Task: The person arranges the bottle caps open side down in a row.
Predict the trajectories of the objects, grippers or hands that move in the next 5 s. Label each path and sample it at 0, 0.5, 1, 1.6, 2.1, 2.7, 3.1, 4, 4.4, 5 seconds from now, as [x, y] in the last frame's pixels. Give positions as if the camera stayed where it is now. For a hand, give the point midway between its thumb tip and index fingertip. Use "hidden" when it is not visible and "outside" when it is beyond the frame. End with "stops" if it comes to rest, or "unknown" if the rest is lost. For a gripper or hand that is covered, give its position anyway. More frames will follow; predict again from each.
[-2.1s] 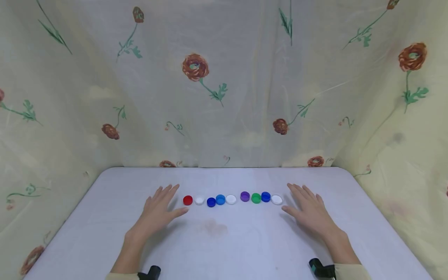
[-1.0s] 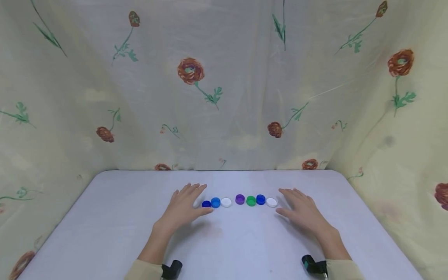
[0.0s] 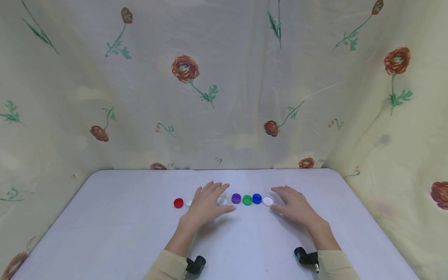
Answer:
left hand: [237, 192] [248, 195] [256, 195] [261, 195] [266, 194] stops

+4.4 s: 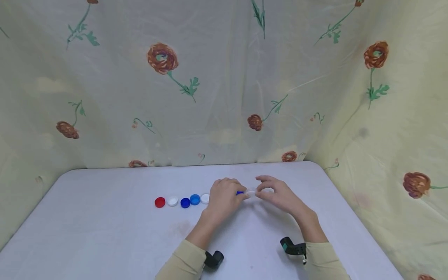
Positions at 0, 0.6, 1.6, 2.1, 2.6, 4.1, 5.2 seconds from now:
right hand: [259, 190] [260, 191] [259, 193] [257, 192] [260, 190] [259, 188] [246, 190]

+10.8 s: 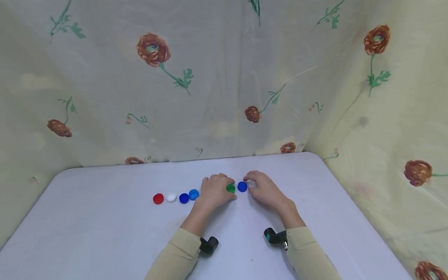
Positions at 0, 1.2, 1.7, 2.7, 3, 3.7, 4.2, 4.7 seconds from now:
right hand: [250, 182] [237, 185] [237, 180] stops

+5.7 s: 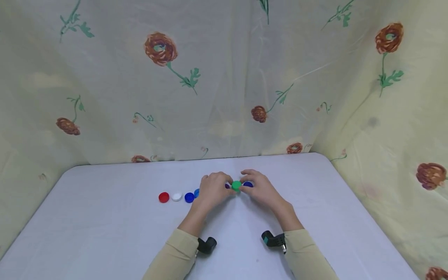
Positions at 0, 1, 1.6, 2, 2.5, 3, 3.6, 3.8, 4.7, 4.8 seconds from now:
left hand: [239, 184] [237, 185] [229, 185] [229, 185] [228, 182] stops
right hand: [243, 182] [241, 183] [232, 184] [232, 185] [230, 182] [231, 180] [233, 180] stops

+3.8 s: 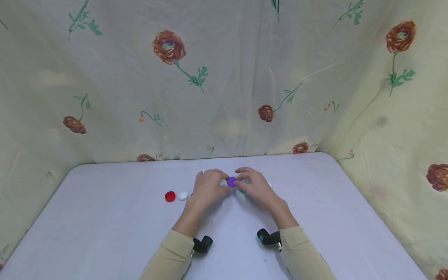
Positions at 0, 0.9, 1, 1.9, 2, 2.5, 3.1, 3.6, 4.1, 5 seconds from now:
left hand: [234, 180] [237, 179] [236, 179] [235, 180] [235, 181] [235, 184] [234, 185] [230, 185] [224, 186] [220, 184]
right hand: [240, 180] [240, 178] [240, 177] [240, 180] [240, 181] [239, 183] [239, 184] [235, 183] [229, 185] [225, 184]

